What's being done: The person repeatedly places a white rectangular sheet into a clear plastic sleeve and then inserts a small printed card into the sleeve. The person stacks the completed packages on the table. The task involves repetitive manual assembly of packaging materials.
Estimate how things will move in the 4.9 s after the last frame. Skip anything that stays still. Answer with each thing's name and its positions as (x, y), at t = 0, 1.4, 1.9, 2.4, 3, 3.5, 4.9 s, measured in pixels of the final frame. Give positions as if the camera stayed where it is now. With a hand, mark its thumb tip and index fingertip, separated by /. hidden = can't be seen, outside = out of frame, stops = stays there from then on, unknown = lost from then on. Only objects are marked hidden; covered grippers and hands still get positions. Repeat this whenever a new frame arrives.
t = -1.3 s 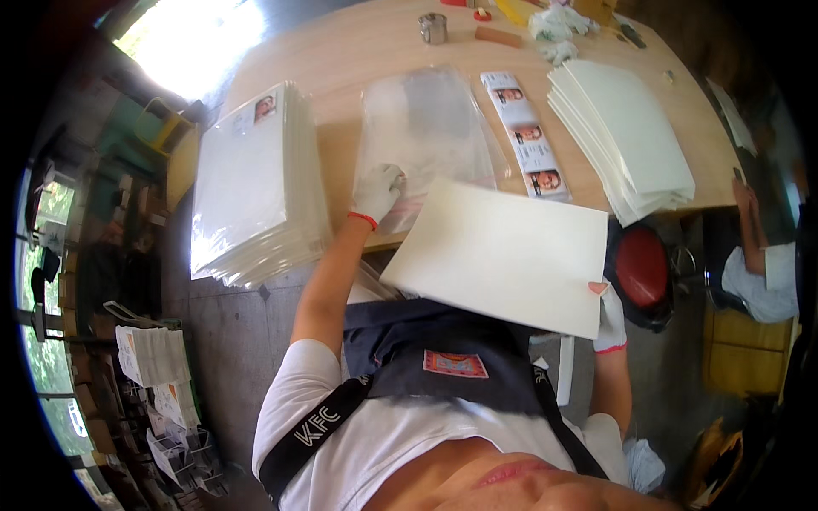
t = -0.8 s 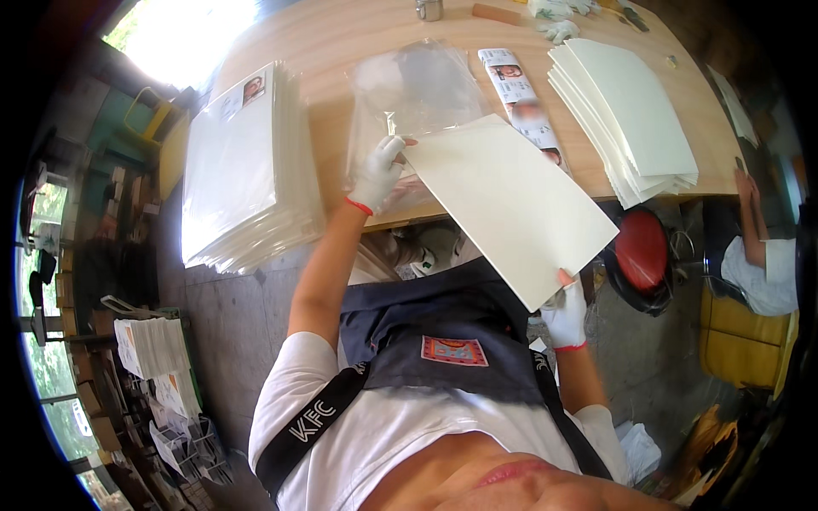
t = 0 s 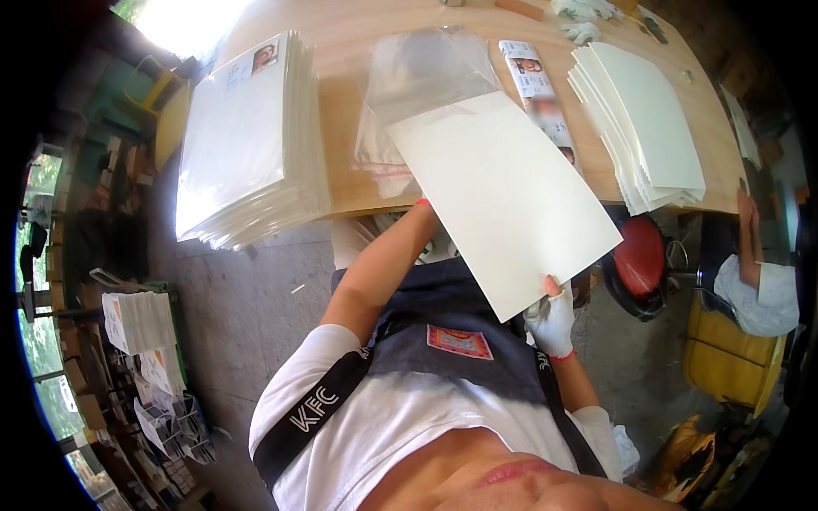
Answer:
white rectangular sheet: (501, 198) (451, 130) (454, 137) (436, 156) (431, 146) stops
clear plastic sleeve: (435, 96) (451, 138) (454, 144) (436, 156) (431, 146) stops
printed portrait label: (539, 97) (539, 97) (539, 97) (539, 97) (539, 97) (539, 97) (540, 117)
left hand: (449, 157)/(454, 142) (405, 226)/(413, 228) (388, 233)/(393, 218) (382, 231)/(379, 230) (394, 202)/(391, 196) (513, 189)/(514, 183) (523, 176)/(526, 177)
right hand: (550, 278)/(543, 259) (438, 234)/(439, 234) (553, 261)/(561, 268) (505, 210)/(512, 207) (550, 170)/(565, 157) (554, 170)/(554, 157) (546, 189)/(547, 181)

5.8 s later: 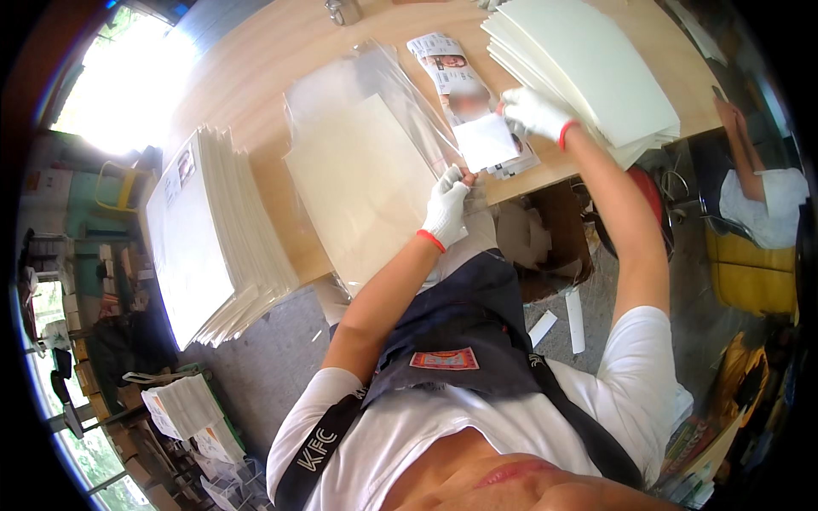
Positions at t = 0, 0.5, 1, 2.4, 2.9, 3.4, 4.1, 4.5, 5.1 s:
white rectangular sheet: (364, 189) (364, 189) (364, 189) (328, 186) (188, 251) stops
clear plastic sleeve: (364, 189) (364, 189) (364, 189) (328, 186) (188, 251) stops
white rectangular sheet: hidden hidden hidden hidden (554, 95) (589, 80) (601, 50) (482, 183) (450, 234)
clear plastic sleeve: hidden hidden hidden hidden (362, 145) (362, 145) (368, 138) (344, 138) (346, 136)
printed portrait label: (486, 142) outside (364, 129) hidden (173, 177) stops
left hand: (471, 175)/(473, 176) (468, 188)/(475, 191) (352, 161)/(355, 157) (304, 265)/(295, 267) (194, 329)/(179, 315) (357, 312)/(342, 297) (364, 168)/(350, 149) (341, 196)/(344, 183) (331, 207)/(339, 185)
right hand: (504, 112)/(502, 115) (437, 10)/(447, 3) (391, 118)/(386, 114) (455, 225)/(446, 225) (241, 264)/(265, 268) (598, 157)/(593, 151) (654, 95)/(648, 91) (612, 197)/(586, 178) (549, 257)/(536, 242)

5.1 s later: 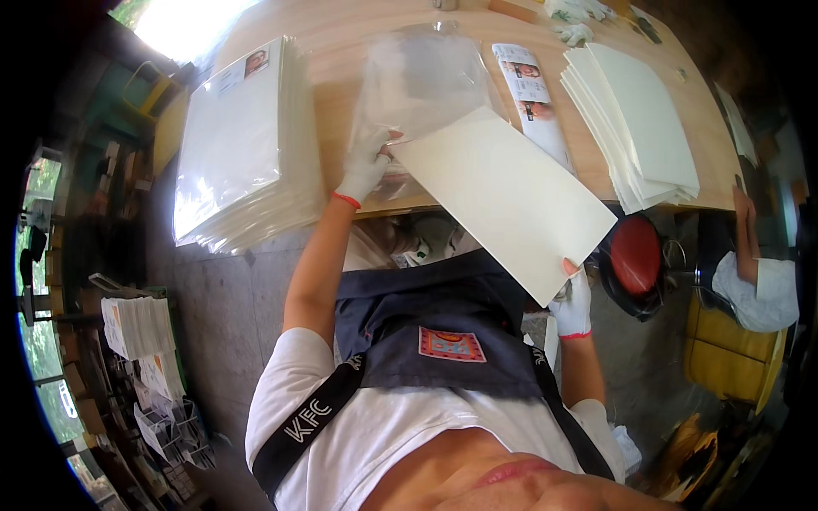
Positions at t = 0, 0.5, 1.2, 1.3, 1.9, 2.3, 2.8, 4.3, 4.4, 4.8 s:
white rectangular sheet: (509, 198) (480, 195) (430, 134) (432, 136) (433, 141) (431, 144) (427, 161) (422, 148) stops
clear plastic sleeve: (424, 96) (425, 98) (435, 139) (437, 142) (437, 147) (432, 149) (426, 161) (422, 148) stops
printed portrait label: (533, 102) (533, 102) (533, 102) (533, 102) (533, 102) (533, 102) (533, 102) (531, 140) (531, 138) (517, 124)
printed portrait label: (518, 63) (518, 63) (518, 63) (518, 63) (518, 63) (518, 63) (518, 63) (510, 92) (509, 92) (482, 86)
white label backing strip: (534, 109) (534, 109) (534, 109) (534, 109) (534, 109) (534, 109) (534, 109) (536, 156) (536, 154) (529, 141)
left hand: (382, 155)/(398, 138) (440, 159)/(434, 147) (452, 229)/(458, 225) (433, 239)/(438, 237) (396, 241)/(404, 243) (389, 237)/(391, 225) (379, 230)/(375, 235) (523, 170)/(524, 170) (523, 166)/(524, 166) (522, 156)/(522, 152)
right hand: (567, 260)/(557, 245) (533, 270)/(521, 266) (456, 202)/(447, 209) (445, 223)/(442, 233) (470, 226)/(468, 225) (568, 269)/(573, 264) (499, 202)/(508, 203) (538, 170)/(543, 166) (536, 167)/(543, 164) (536, 147)/(538, 146)

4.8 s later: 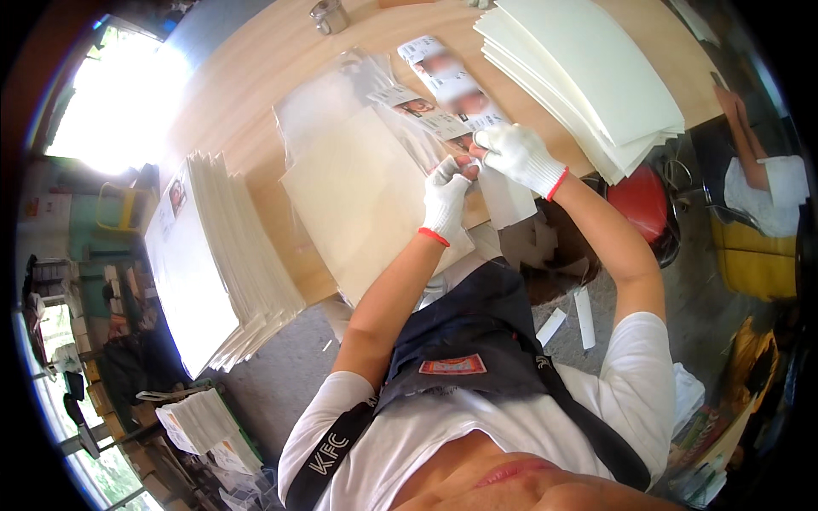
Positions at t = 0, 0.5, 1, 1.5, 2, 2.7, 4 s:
white rectangular sheet: (364, 204) (364, 204) (364, 204) (364, 204) (364, 204) (312, 239) (191, 281)
clear plastic sleeve: (364, 204) (364, 204) (364, 204) (364, 204) (364, 204) (312, 239) (191, 281)
white rectangular sheet: hidden hidden hidden hidden hidden (539, 119) (598, 67)
printed portrait label: (452, 133) (473, 82) (327, 123) (348, 147) (172, 204) stops
printed portrait label: (404, 101) (419, 77) (434, 57) stops
white label backing strip: (470, 151) (474, 146) (464, 106) stops
left hand: (472, 167)/(469, 161) (458, 166)/(446, 140) (408, 186)/(396, 165) (360, 164)/(344, 149) (353, 195)/(330, 172) (296, 332)/(289, 327) (339, 317)/(340, 303)
right hand: (481, 154)/(483, 150) (505, 49)/(502, 49) (378, 110)/(364, 97) (388, 138)/(386, 137) (422, 161)/(432, 152) (439, 249)/(437, 257) (636, 121)/(623, 125)

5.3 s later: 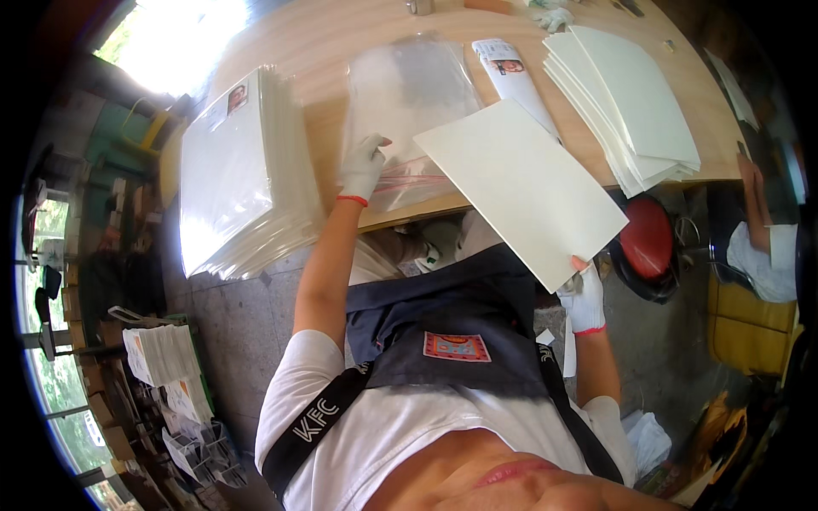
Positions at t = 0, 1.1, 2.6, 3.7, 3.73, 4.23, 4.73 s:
white rectangular sheet: (521, 189) (501, 202) (409, 147) (411, 156) (411, 155) (409, 175) (419, 175)
clear plastic sleeve: (409, 118) (407, 111) (412, 152) (412, 161) (412, 160) (410, 175) (419, 175)
white label backing strip: (519, 92) (519, 92) (519, 92) (519, 92) (519, 92) (519, 92) (523, 111)
left hand: (380, 154)/(386, 146) (377, 151)/(385, 140) (438, 240)/(445, 237) (379, 251)/(383, 240) (383, 251)/(387, 239) (371, 242)/(368, 248) (356, 256)/(353, 250)
right hand: (575, 257)/(569, 239) (567, 263)/(558, 245) (457, 217)/(442, 215) (561, 259)/(566, 252) (551, 248)/(556, 239) (489, 203)/(501, 210) (535, 180)/(538, 159)

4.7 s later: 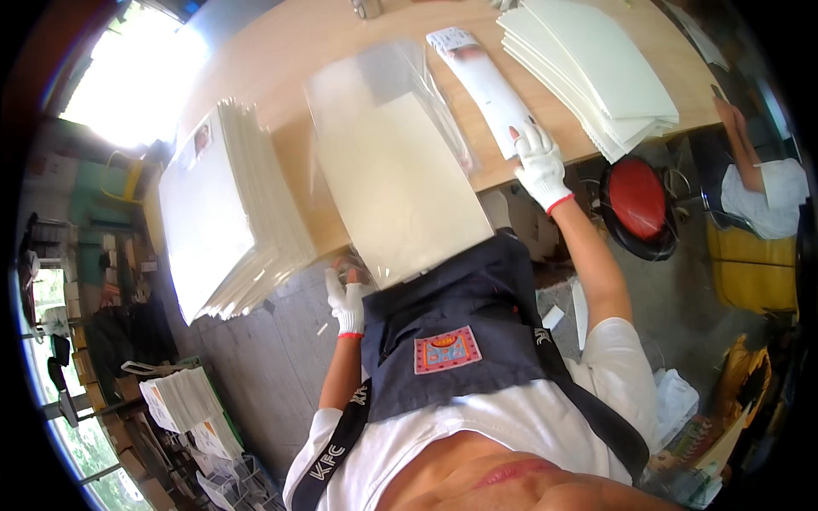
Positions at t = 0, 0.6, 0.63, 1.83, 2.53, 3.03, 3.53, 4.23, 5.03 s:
white rectangular sheet: (403, 192) (403, 192) (403, 192) (403, 192) (403, 192) (403, 192) (403, 192) (397, 188) (197, 223)
clear plastic sleeve: (403, 192) (403, 192) (403, 192) (403, 192) (403, 192) (403, 192) (403, 192) (397, 188) (197, 223)
printed portrait label: (458, 47) (460, 129) (460, 133) (552, 186) (580, 81) (393, 126) (400, 129) (384, 126) (179, 158)
white label backing strip: (492, 96) (501, 196) (505, 202) (555, 242) (528, 237) hidden hidden hidden hidden
left hand: (351, 271)/(347, 266) (477, 157)/(482, 161) (480, 160)/(480, 162) (546, 210)/(548, 191) (530, 213)/(534, 182) (394, 170)/(398, 159) (393, 146)/(378, 127) (371, 267)/(362, 261) (202, 315)/(191, 306)
right hand: (516, 163)/(515, 141) (545, 262)/(543, 252) (546, 274)/(545, 262) (568, 186)/(564, 184) (591, 89)/(589, 80) (432, 126)/(415, 112) (438, 137)/(432, 130) (492, 224)/(490, 229) (287, 205)/(299, 215)

